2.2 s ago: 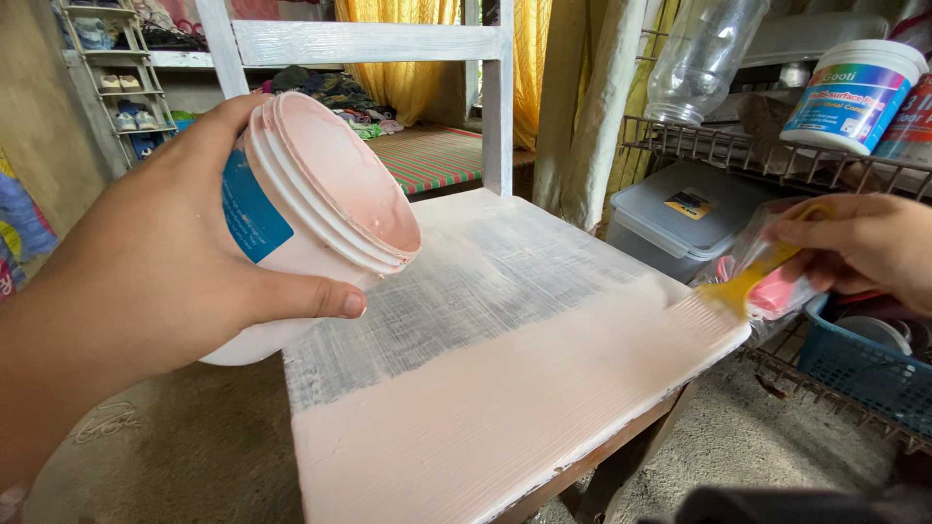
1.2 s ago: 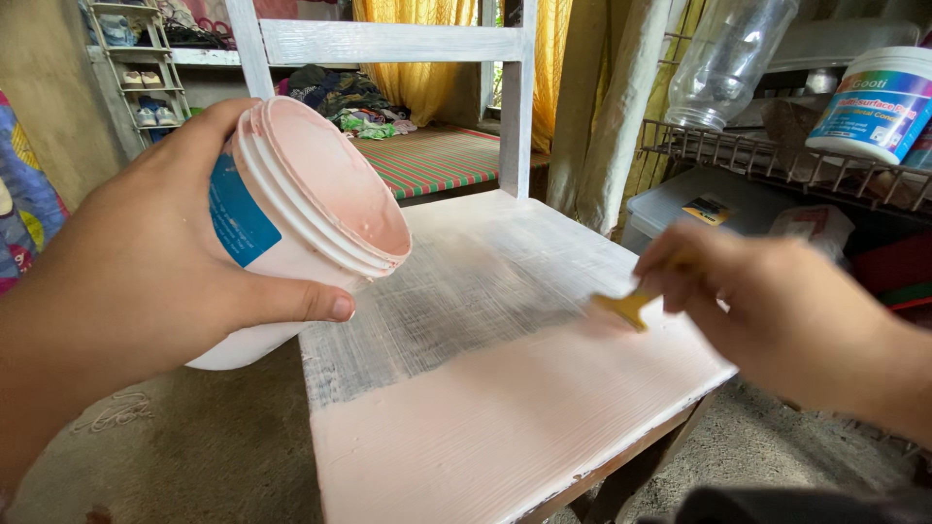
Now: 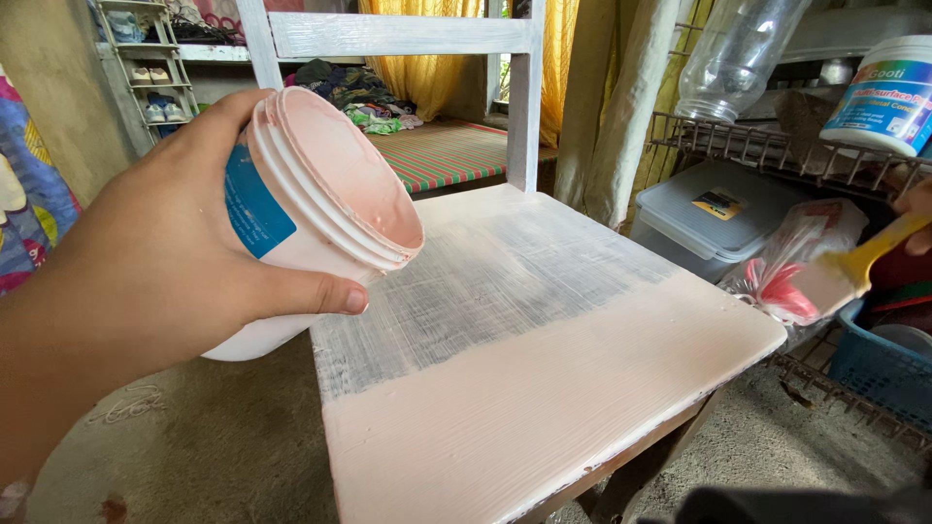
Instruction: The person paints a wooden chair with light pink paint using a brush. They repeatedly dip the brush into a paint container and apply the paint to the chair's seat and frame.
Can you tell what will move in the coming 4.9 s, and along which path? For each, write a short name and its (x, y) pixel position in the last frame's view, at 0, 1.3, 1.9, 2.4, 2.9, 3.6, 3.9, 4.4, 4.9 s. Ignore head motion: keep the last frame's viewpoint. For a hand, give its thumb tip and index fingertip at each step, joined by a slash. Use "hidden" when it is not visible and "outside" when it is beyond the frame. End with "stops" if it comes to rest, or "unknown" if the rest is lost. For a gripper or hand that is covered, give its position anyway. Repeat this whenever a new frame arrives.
white paint tub with blue label: (306, 220) (294, 220) (302, 219) (301, 229) (293, 229) (286, 225) (277, 232) stops
yellow-handled paintbrush: (862, 259) (731, 302) (766, 325) (791, 244) (640, 318) (589, 284) (412, 374) (536, 337) (724, 269)
left hand: (356, 308)/(271, 107) (347, 311)/(255, 110) (350, 307)/(260, 108) (351, 315)/(258, 112) (342, 314)/(254, 115) (337, 309)/(251, 111) (330, 317)/(256, 119) (323, 323)/(227, 112) (336, 320)/(250, 114)
right hand: (837, 201)/(831, 212) (776, 249)/(767, 265) (832, 263)/(820, 281) (831, 209)/(818, 223) (704, 260)/(688, 273) (661, 223)/(644, 243) (464, 299)/(452, 326) (582, 273)/(576, 290) (761, 221)/(754, 235)

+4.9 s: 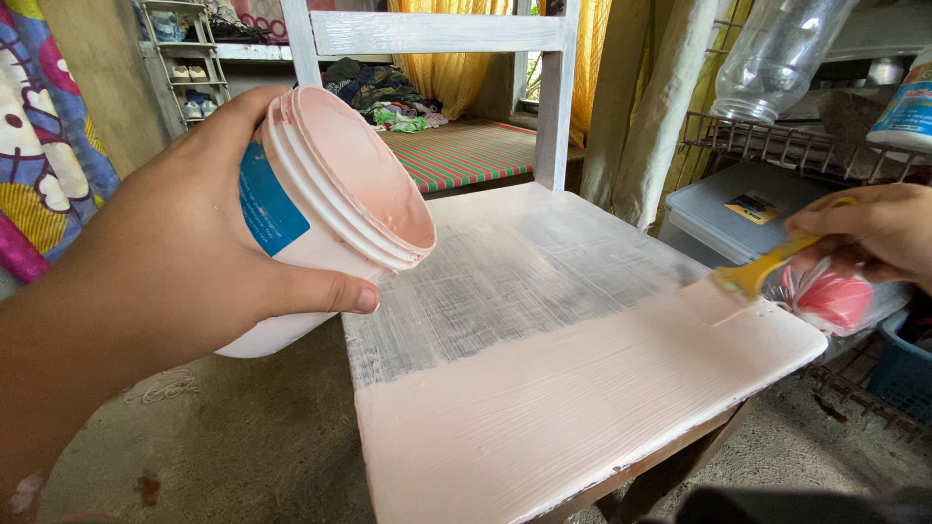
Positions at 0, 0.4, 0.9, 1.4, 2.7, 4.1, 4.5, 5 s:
white paint tub with blue label: (319, 220) (325, 216) (353, 225) (367, 221) (389, 202) (369, 203) (357, 197) (334, 204)
yellow-handled paintbrush: (757, 272) (768, 226) (491, 391) (781, 274) (840, 290) (769, 283) (737, 225) (444, 358)
left hand: (373, 308)/(296, 103) (372, 303)/(302, 101) (395, 310)/(315, 102) (409, 308)/(336, 109) (429, 290)/(348, 80) (418, 293)/(338, 86) (405, 285)/(316, 73) (386, 290)/(303, 82)
right hand: (800, 223)/(792, 238) (785, 210)/(772, 226) (537, 312)/(522, 325) (845, 225)/(829, 228) (888, 229)/(872, 240) (830, 244)/(819, 250) (816, 184)/(791, 196) (481, 285)/(474, 311)

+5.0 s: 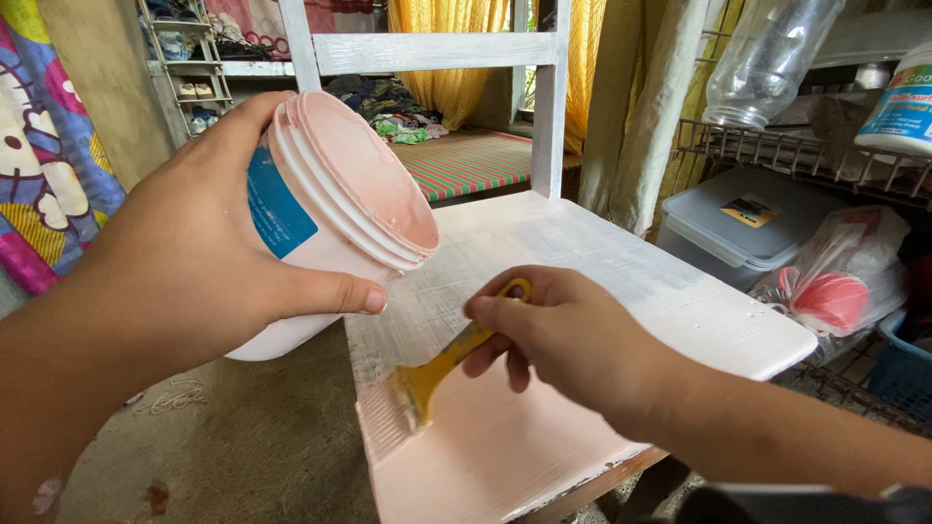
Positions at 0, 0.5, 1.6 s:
yellow-handled paintbrush: (437, 370) (683, 292) (395, 233)
left hand: (378, 304)/(295, 107) (389, 307)/(301, 107) (377, 344)/(299, 128)
right hand: (471, 297)/(466, 323) (732, 245)/(721, 256) (428, 160)/(425, 183)

